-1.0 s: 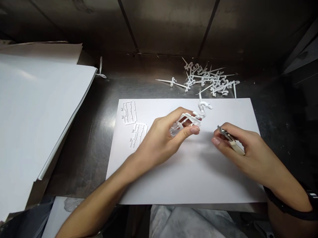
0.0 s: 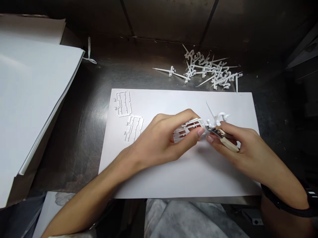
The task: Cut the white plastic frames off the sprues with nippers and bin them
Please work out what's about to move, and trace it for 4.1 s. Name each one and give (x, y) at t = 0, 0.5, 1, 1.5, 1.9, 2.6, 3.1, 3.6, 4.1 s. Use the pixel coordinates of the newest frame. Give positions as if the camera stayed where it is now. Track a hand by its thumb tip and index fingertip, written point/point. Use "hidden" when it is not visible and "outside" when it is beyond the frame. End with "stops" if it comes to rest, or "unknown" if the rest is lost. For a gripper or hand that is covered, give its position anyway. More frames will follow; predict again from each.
nippers with cream handles: (222, 136) (220, 140) (219, 141) (219, 140) (232, 129) (207, 130) stops
white plastic frame: (189, 130) (189, 131) (189, 132) (190, 131) (193, 129) (109, 177) (126, 181) stops
white plastic frame: (134, 128) (134, 128) (134, 128) (134, 128) (134, 128) (134, 128) (133, 130) (122, 134) (120, 131)
white plastic sprue: (217, 118) (219, 120) (218, 121) (217, 120) (246, 112) stops
left hand: (204, 134)/(204, 134) (204, 134)/(204, 140) (201, 134)/(203, 140) (204, 135)/(205, 139) (208, 133)/(206, 134) (116, 159)/(119, 150) (126, 134)/(124, 130) (117, 130)/(117, 130) (127, 172)/(115, 171)
right hand: (206, 138)/(214, 144) (203, 147)/(210, 154) (202, 145)/(212, 153) (204, 143)/(211, 152) (215, 130)/(232, 146) (203, 134)/(213, 140) (202, 133)/(211, 139) (203, 133)/(211, 140) (203, 133)/(211, 137)

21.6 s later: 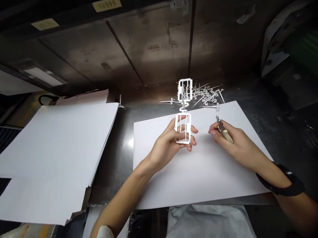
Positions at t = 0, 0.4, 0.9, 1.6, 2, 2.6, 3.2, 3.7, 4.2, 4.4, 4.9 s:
nippers with cream handles: (222, 129) (213, 139) stops
white plastic frame: (183, 128) (170, 125) (172, 127) (175, 130) (177, 132) (176, 138) (177, 138) (172, 139) (172, 132) (172, 131) (176, 132)
white plastic frame with sprue: (185, 91) (159, 89) (162, 87) (167, 86) (166, 88) (167, 91) (171, 94) (175, 98) (172, 89) (164, 93) (170, 88)
left hand: (185, 133)/(188, 119) (155, 115)/(178, 115) (149, 119)/(181, 116) (150, 125)/(182, 115) (153, 125)/(184, 120) (159, 129)/(178, 127) (159, 130)/(185, 128) (160, 120)/(188, 132) (177, 126)/(182, 125) (155, 118)/(182, 124) (155, 120)/(185, 120)
right hand: (212, 130)/(213, 136) (211, 141)/(216, 141) (210, 141)/(215, 142) (210, 140)/(215, 142) (210, 140)/(213, 141) (210, 141)/(213, 143) (209, 142)/(211, 143) (209, 142)/(212, 143) (209, 141)/(214, 141) stops

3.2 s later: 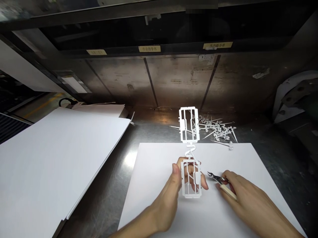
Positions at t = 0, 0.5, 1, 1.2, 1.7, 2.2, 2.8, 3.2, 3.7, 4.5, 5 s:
nippers with cream handles: (222, 182) (222, 183) (222, 180) (224, 180) (224, 181) (219, 181) (237, 187) (233, 193) (231, 195) (228, 199) (227, 194)
white plastic frame: (191, 178) (184, 177) (187, 171) (188, 170) (191, 172) (196, 180) (197, 177) (199, 182) (200, 184) (200, 186) (199, 182)
white plastic frame with sprue: (189, 126) (192, 130) (193, 123) (185, 126) (191, 122) (203, 125) (228, 141) (243, 155) (244, 166) (234, 169) (232, 165)
left hand: (173, 164)/(200, 167) (173, 151)/(203, 172) (195, 166)/(198, 164) (172, 150)/(200, 164) (172, 152)/(202, 159) (172, 163)/(203, 164) (211, 179)/(209, 182) (214, 190)/(213, 194) (214, 196)/(215, 201) (212, 191)/(212, 201) (210, 183)/(210, 194)
right hand: (222, 186)/(223, 187) (221, 186)/(224, 187) (222, 185)/(227, 186) (222, 185)/(229, 187) (223, 185)/(227, 186) (224, 186)/(224, 187) (222, 186)/(244, 201) (220, 195)/(225, 203) (218, 198)/(225, 210) (217, 204)/(216, 212) (213, 194)/(224, 211)

